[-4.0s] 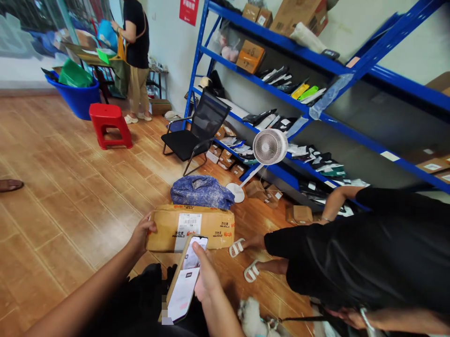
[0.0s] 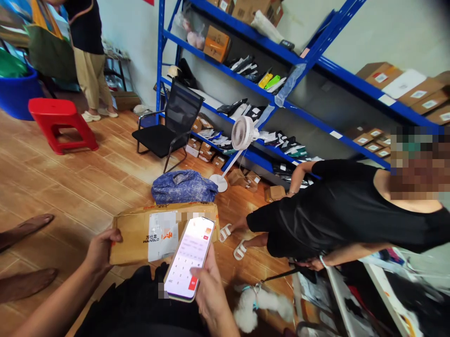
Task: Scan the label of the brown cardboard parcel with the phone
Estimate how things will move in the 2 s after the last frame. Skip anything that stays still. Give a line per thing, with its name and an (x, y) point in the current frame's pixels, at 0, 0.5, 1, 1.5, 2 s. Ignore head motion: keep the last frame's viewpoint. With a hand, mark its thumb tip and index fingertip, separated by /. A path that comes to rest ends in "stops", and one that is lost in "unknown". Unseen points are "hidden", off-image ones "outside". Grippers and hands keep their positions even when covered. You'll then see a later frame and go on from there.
long brown cardboard parcel with white label: hidden hidden (160, 234) (159, 232) (168, 226)
smartphone: (190, 258) (188, 264) (186, 260) (183, 265) (212, 281)
right hand: (193, 265)/(202, 236) (208, 243)/(194, 241) (185, 266)/(193, 240) (196, 232)/(188, 236) (242, 273)/(212, 260)

